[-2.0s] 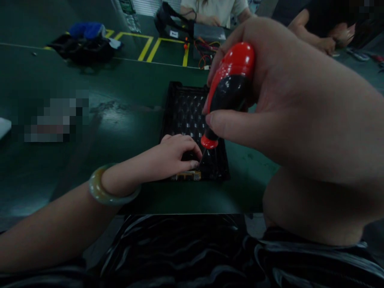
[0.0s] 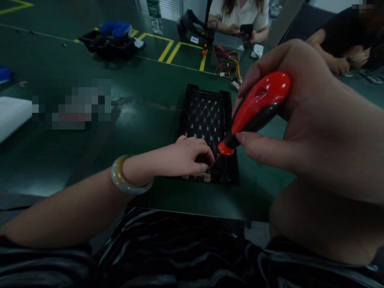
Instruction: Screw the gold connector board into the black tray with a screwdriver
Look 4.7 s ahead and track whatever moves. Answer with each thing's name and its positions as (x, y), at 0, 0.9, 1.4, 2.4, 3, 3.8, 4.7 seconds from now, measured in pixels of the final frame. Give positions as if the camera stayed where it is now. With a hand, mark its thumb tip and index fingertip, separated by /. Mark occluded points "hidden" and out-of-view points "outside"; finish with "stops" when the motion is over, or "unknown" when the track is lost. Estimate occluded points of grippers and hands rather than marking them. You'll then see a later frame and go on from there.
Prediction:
red and black screwdriver: (248, 115) (236, 121) (256, 133) (264, 115) (267, 116) (311, 114) (308, 114)
left hand: (207, 166)/(212, 161) (206, 166)/(210, 168) (205, 167)/(210, 169) (205, 144)/(210, 145) (209, 149)/(210, 139) (216, 157)/(216, 158) (215, 169)/(212, 171)
right hand: (237, 143)/(247, 92) (223, 135)/(242, 71) (250, 139)/(262, 90) (247, 114)/(265, 107) (245, 119)/(266, 107) (290, 108)/(310, 103) (282, 110)/(304, 100)

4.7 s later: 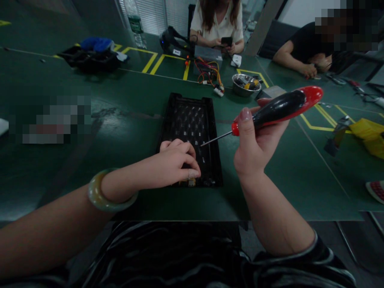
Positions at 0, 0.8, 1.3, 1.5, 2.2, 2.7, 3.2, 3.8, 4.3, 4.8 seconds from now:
red and black screwdriver: (265, 116) (281, 122) (246, 132) (245, 132) (245, 135) (234, 133) (231, 137) (228, 139) (263, 127) (282, 116)
left hand: (199, 172)/(197, 175) (201, 173)/(196, 172) (201, 172)/(196, 172) (200, 172)/(198, 173) (199, 176)/(199, 175) (197, 180)/(198, 176) (196, 180)/(197, 176) (196, 181)/(198, 176) (196, 181)/(197, 176) (202, 177)/(199, 172)
right hand: (243, 113)/(261, 103) (262, 121)/(273, 106) (220, 144)/(232, 123) (220, 142)/(231, 122) (221, 140)/(235, 121) (223, 141)/(225, 118) (230, 146)/(238, 117) (223, 147)/(218, 131) (266, 126)/(276, 88) (285, 110)/(300, 83)

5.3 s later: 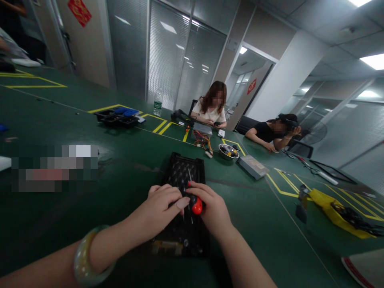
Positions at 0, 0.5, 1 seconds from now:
left hand: (188, 199)/(181, 213) (171, 188)/(173, 174) (164, 181)/(164, 174)
right hand: (197, 200)/(186, 191) (201, 202)/(183, 199) (201, 195)/(201, 194)

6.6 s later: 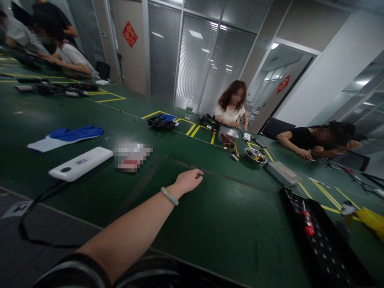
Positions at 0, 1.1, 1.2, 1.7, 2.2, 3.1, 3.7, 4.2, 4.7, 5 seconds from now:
red and black screwdriver: (307, 219) (290, 208) (276, 201) (207, 178) (212, 178) stops
black plastic tray: (317, 238) (304, 230) (290, 227) (213, 194) stops
gold connector board: hidden (210, 195) (210, 195) (210, 195) (210, 195) (210, 195) (213, 198) (216, 192) (206, 219) (203, 226)
left hand: (202, 178)/(202, 175) (203, 177)/(201, 175) (203, 175)/(202, 175) (202, 165)/(201, 165) (203, 171)/(201, 166) (203, 171)/(202, 165) (211, 197)/(214, 197) (215, 183)/(218, 182) (202, 167)/(204, 167) (203, 169)/(205, 168)

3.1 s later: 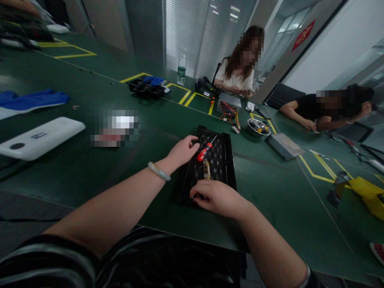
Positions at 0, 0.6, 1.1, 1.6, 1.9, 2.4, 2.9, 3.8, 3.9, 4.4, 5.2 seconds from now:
gold connector board: (207, 170) (209, 174) (212, 167) (201, 196) (197, 202) (197, 201) (199, 203) stops
left hand: (198, 145)/(197, 139) (207, 173)/(210, 173) (211, 158)/(216, 157) (197, 140)/(199, 140) (198, 142)/(200, 141) (198, 144)/(200, 141) stops
right hand: (197, 199)/(191, 199) (221, 172)/(217, 172) (217, 169)/(216, 169) (212, 203)/(210, 201) (208, 202)/(207, 203) (206, 200)/(203, 201) (208, 202)/(206, 204) stops

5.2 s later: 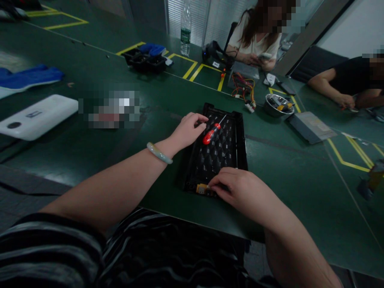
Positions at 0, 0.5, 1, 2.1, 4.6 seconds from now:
red and black screwdriver: (213, 133) (213, 133) (213, 133) (213, 133) (280, 145)
gold connector board: (205, 190) (204, 190) (204, 189) (208, 191) (213, 200)
right hand: (215, 188)/(210, 189) (212, 187)/(208, 189) (212, 188)/(210, 189) (216, 183)/(210, 186) (270, 148)/(270, 134)

